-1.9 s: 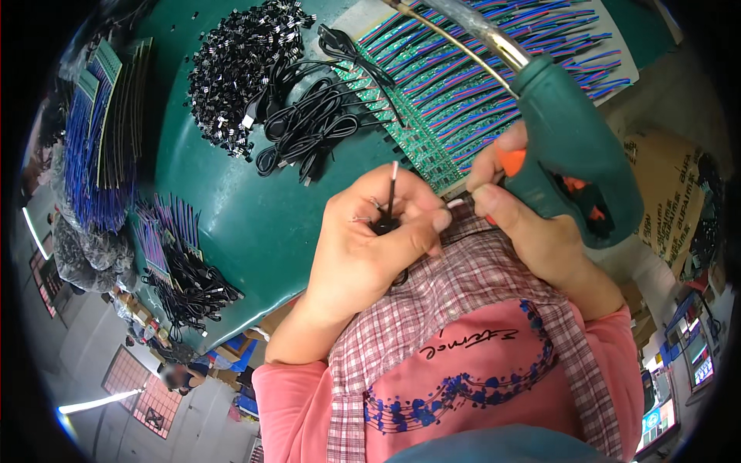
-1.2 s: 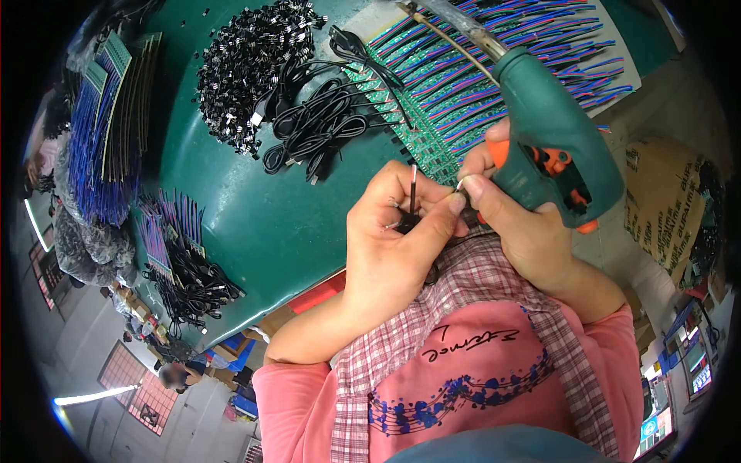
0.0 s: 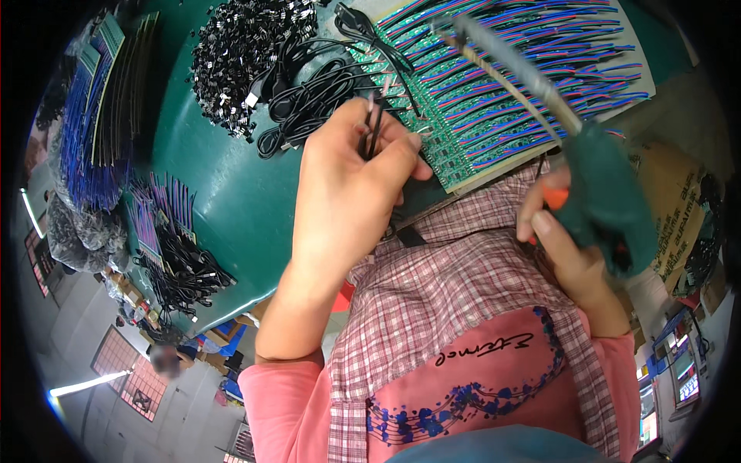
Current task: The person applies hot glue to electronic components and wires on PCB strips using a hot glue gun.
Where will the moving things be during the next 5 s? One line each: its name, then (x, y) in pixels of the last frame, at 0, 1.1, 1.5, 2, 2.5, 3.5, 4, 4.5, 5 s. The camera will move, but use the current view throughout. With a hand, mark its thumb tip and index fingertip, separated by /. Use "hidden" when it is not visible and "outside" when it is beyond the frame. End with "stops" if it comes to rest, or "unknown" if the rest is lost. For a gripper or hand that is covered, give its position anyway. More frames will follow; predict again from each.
green soldering gun: (602, 191) (581, 242) (580, 248) (578, 252) (589, 247) (590, 125) (542, 167) (542, 164) (547, 160)
coiled black USB cable: (391, 145) (393, 133) (401, 136) (401, 133) (401, 134) (319, 142) stops
coiled black USB cable: (370, 139) (385, 124) (394, 127) (395, 123) (395, 124) (370, 192) (411, 223) (403, 224) (403, 265)
left hand: (409, 138)/(401, 146) (413, 139)/(406, 145) (418, 141)/(407, 144) (422, 137)/(407, 139) (423, 137)/(408, 140) (360, 200)/(367, 179) (460, 221)/(458, 222) (448, 219)/(442, 209) (448, 212)/(453, 215)
right hand: (533, 218)/(539, 169) (531, 262)/(532, 250) (534, 263)/(535, 254) (539, 263)/(538, 258) (539, 264)/(537, 253) (531, 172)/(526, 120) (480, 211)/(478, 176) (480, 209)/(479, 191) (483, 211)/(476, 188)

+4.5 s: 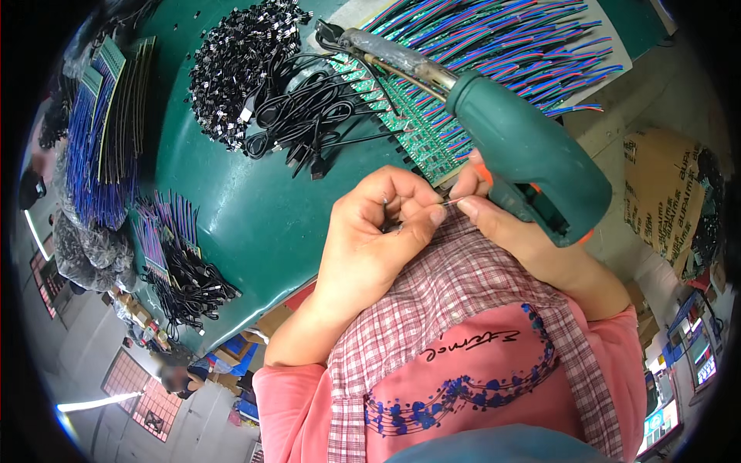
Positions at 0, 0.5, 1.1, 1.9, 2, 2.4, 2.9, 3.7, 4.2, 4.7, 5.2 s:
green soldering gun: (523, 150) (527, 144) (580, 221) (582, 230) (579, 230) (589, 229) (579, 240) (577, 123) (554, 114) (511, 165) (532, 160)
coiled black USB cable: (396, 222) (398, 262) (374, 149) (377, 151) (378, 150) (377, 151) (381, 156) (381, 156) (330, 186) stops
coiled black USB cable: hidden hidden hidden hidden hidden hidden hidden hidden (218, 234) (439, 217) (421, 233)
left hand: (438, 214)/(432, 204) (436, 205)/(442, 209) (403, 144)/(398, 147) (404, 142)/(398, 144) (405, 143)/(399, 144) (406, 144)/(398, 144) (409, 152)/(398, 149) (406, 149)/(398, 153) (155, 202)/(175, 175) (461, 217)/(468, 230) (439, 205)/(442, 211)
right hand: (468, 201)/(465, 183) (471, 202)/(461, 180) (528, 247)/(523, 230) (533, 253)/(532, 247) (529, 253)/(528, 247) (538, 255)/(532, 234) (535, 260)/(529, 249) (513, 188)/(502, 137) (494, 174)/(482, 118) (464, 212)/(458, 184) (478, 217)/(476, 174)

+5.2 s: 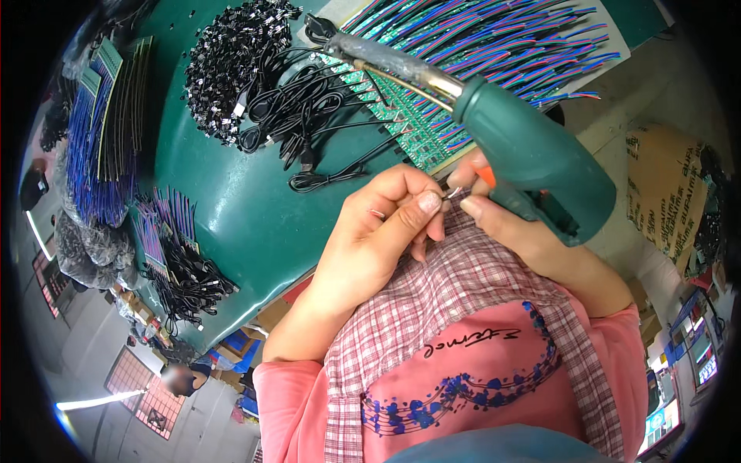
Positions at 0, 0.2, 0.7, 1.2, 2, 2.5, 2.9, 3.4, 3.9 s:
green soldering gun: (529, 150) (529, 143) (582, 202) (580, 234) (584, 237) (576, 242) (612, 182) (548, 101) (498, 178)
coiled black USB cable: (415, 226) (415, 215) (369, 157) (380, 140) (380, 147) (386, 150) (383, 148) (340, 166) (340, 166)
left hand: (433, 197)/(437, 204) (444, 202)/(443, 200) (402, 150)/(394, 151) (406, 140)/(395, 146) (410, 146)/(397, 147) (410, 150)/(396, 147) (408, 148)/(396, 146) (213, 173)/(240, 156) (453, 214)/(459, 182)
right hand: (474, 210)/(471, 165) (472, 199)/(470, 170) (520, 228)/(514, 212) (534, 253)/(530, 239) (538, 256)/(534, 248) (533, 254)/(531, 241) (543, 221)/(540, 183) (491, 161)/(483, 110) (450, 221)/(448, 180)

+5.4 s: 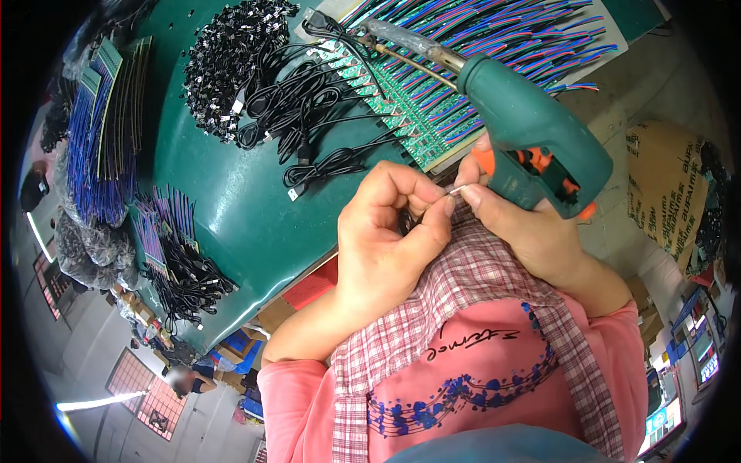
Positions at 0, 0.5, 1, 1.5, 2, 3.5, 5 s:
green soldering gun: (530, 127) (592, 219) (579, 236) (589, 239) (584, 246) (589, 83) (525, 158)
coiled black USB cable: (408, 218) (393, 176) (401, 171) (400, 169) (401, 170) (337, 171) (337, 171)
left hand: (451, 207)/(436, 196) (415, 154)/(400, 158) (417, 150)/(404, 156) (417, 151)/(404, 155) (423, 151)/(405, 156) outside (446, 216)/(438, 207)
right hand: (471, 192)/(473, 183) (536, 240)/(533, 226) (533, 254)/(535, 246) (541, 257)/(538, 252) (537, 261)/(538, 251) (537, 123)/(524, 70) (471, 208)/(463, 166)

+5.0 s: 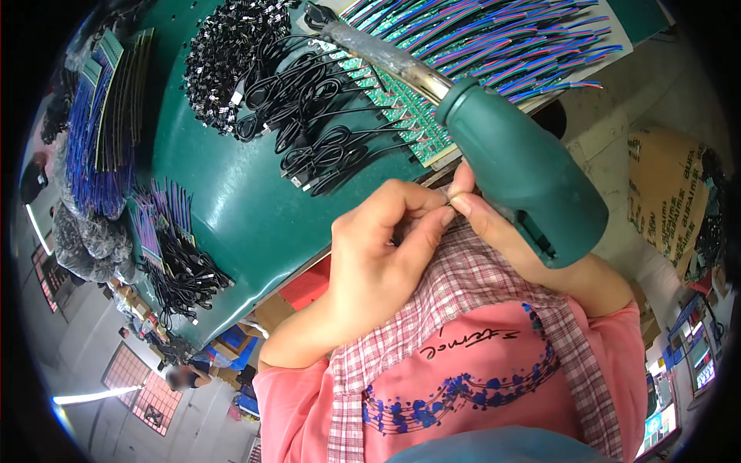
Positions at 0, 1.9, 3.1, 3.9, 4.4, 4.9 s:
green soldering gun: (519, 162) (591, 240) (579, 249) (603, 61) (509, 19) (514, 24)
green PCB panel with blue wires: (415, 97) (415, 97) (415, 97) (415, 97) (415, 97) (391, 94)
coiled black USB cable: (403, 231) (403, 222) (422, 222) (424, 191) stops
left hand: (439, 217)/(431, 209) (416, 150)/(408, 154) (422, 155)/(412, 159) (338, 62)/(305, 13) (289, 82)/(284, 60) (331, 76)/(293, 32)
right hand: (464, 210)/(456, 169) (547, 259)/(544, 241) (538, 267)/(536, 249) (546, 112)/(524, 60) (464, 71)/(446, 37) (461, 73)/(442, 36)

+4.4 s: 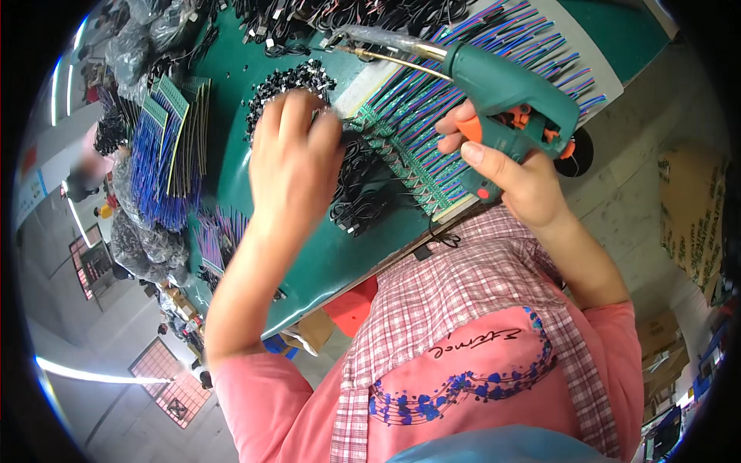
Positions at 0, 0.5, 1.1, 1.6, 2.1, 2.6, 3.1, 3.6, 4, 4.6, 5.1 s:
green soldering gun: (509, 95) (512, 102) (527, 79) (510, 38) (496, 25) (497, 25) (521, 30) (515, 40) (541, 26) (541, 56) (535, 56)
green PCB panel with blue wires: (426, 150) (417, 155) (406, 155) (410, 144) (410, 135) (384, 143) (399, 162) (322, 172) (203, 265) (217, 259) (217, 259)
short green PCB section with wires: hidden hidden hidden hidden hidden (447, 172) (468, 184) (443, 178) (443, 178) (443, 178) (461, 183)
left hand: (333, 149)/(328, 133) (368, 139)/(333, 99) (355, 150)/(357, 143) (392, 151)/(402, 122) (421, 154)/(420, 116) (418, 157)/(423, 126) (445, 171)/(443, 144) (380, 177)/(380, 162) (206, 270)/(210, 270) (412, 172)/(396, 156) (459, 176)/(462, 179)
right hand: (469, 151)/(456, 117) (466, 153)/(453, 116) (490, 140)/(466, 96) (493, 88)/(454, 55) (479, 74)/(439, 44) (486, 65)/(448, 40) (507, 58)/(465, 35) (516, 76)/(482, 48) (537, 69)/(507, 46) (530, 98)/(496, 66) (525, 93)/(479, 64)

